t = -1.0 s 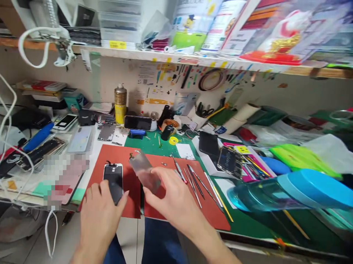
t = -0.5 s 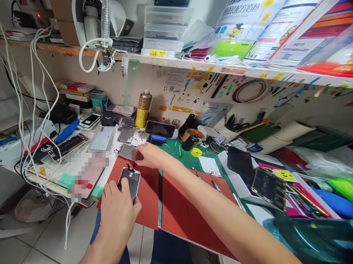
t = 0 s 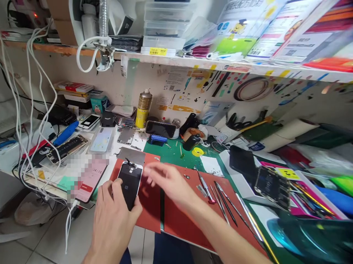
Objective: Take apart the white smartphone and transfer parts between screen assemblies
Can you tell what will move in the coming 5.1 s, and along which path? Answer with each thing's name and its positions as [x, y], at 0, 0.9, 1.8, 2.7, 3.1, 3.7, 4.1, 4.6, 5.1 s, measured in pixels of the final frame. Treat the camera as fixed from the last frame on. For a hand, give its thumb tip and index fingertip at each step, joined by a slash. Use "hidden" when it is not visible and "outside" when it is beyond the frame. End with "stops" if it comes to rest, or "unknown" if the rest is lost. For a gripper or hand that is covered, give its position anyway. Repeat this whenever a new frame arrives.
white phone screen assembly: [129, 185] [165, 222] [167, 243] [181, 255] [185, 255] [187, 257] [186, 255] [188, 261] [186, 258]
metal tweezers: [221, 205] [221, 205] [240, 224] [222, 240] [229, 244] outside outside [221, 236] [215, 235]
small black flex cable: [130, 163] [163, 184] [164, 205] [181, 221] [186, 221] [187, 223] [185, 220] [186, 223] [190, 222]
left hand: [130, 195]/[123, 182] [160, 197]/[157, 192] [157, 209]/[161, 213] [177, 231]/[177, 234] [180, 232]/[181, 241] [177, 231]/[175, 244] [178, 227]/[176, 239] [176, 229]/[183, 242] [177, 230]/[182, 246]
right hand: [145, 167]/[143, 173] [173, 214]/[166, 215] [246, 227]/[249, 225] [220, 237]/[216, 234] [220, 240]/[220, 237] [207, 262]/[213, 255] [225, 258]/[226, 254] [213, 234]/[215, 233] [208, 232]/[211, 232]

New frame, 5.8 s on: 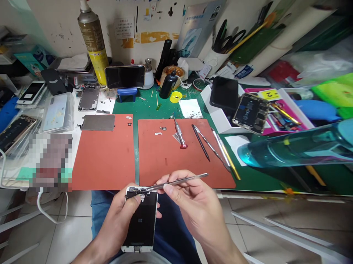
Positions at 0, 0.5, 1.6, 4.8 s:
metal tweezers: [174, 183] [170, 180] [162, 190] [138, 152]
small black flex cable: [136, 192] [137, 193] [135, 187] [110, 128]
left hand: [143, 191]/[149, 199] [144, 192]/[151, 196] [142, 186]/[149, 190] unknown
right hand: [167, 184]/[170, 183] [164, 180]/[168, 180] [162, 189]/[156, 192] unknown

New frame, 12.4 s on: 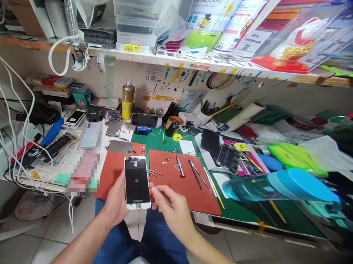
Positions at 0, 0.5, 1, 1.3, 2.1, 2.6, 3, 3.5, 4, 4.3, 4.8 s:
white phone screen assembly: [137, 182] [130, 159] [135, 156] [134, 156] [134, 158] [135, 158] [134, 157] [133, 157] [132, 157] [127, 156] [128, 156]
left hand: [127, 170]/[144, 172] [123, 148]/[140, 156] [128, 152]/[142, 156] [128, 153]/[138, 153] [129, 155]/[142, 160] [128, 155]/[141, 158] [127, 154]/[142, 157] [127, 154]/[143, 158] [125, 154]/[138, 155] [120, 154]/[130, 152] [123, 153]/[130, 151]
right hand: [151, 187]/[149, 194] [140, 147]/[138, 152] [145, 148]/[143, 152] [140, 155]/[139, 155] [141, 156]/[138, 156] [142, 154]/[139, 157] [143, 154]/[137, 154] [142, 154]/[137, 155] [141, 157]/[136, 149] [133, 171]/[134, 145] [133, 171]/[133, 146]

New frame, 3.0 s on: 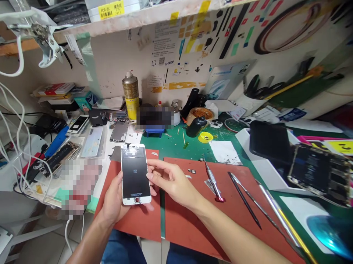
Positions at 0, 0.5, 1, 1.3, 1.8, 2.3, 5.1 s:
white phone screen assembly: [135, 174] [135, 174] [134, 174] [128, 171] [129, 172] [128, 172] [118, 168]
left hand: [127, 170]/[148, 172] [127, 170]/[150, 174] [124, 169]/[143, 169] [119, 168]/[132, 165] [121, 169]/[132, 164] [120, 168]/[135, 163] [108, 161]/[123, 155]
right hand: [145, 173]/[140, 171] [145, 173]/[140, 172] [144, 177]/[139, 162] [134, 196]/[136, 155] [134, 195]/[135, 156] [135, 194]/[136, 158] [218, 176]/[216, 184]

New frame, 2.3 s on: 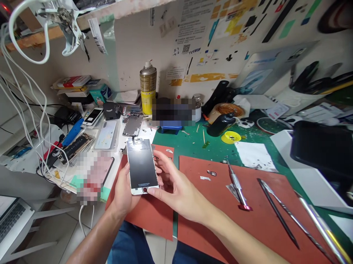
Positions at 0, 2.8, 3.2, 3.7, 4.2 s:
white phone screen assembly: [142, 166] [131, 161] [131, 161] [131, 162] [129, 163]
red-capped silver screwdriver: [238, 188] [238, 188] [241, 174] [252, 177] [243, 181]
left hand: [133, 161]/[149, 157] [122, 153]/[136, 148] [122, 154]/[136, 148] [121, 155]/[137, 148] [121, 154]/[135, 151]
right hand: [148, 188]/[150, 152] [244, 180]/[240, 188] [240, 186]/[238, 196] [252, 187]/[250, 187] [237, 186]/[241, 192]

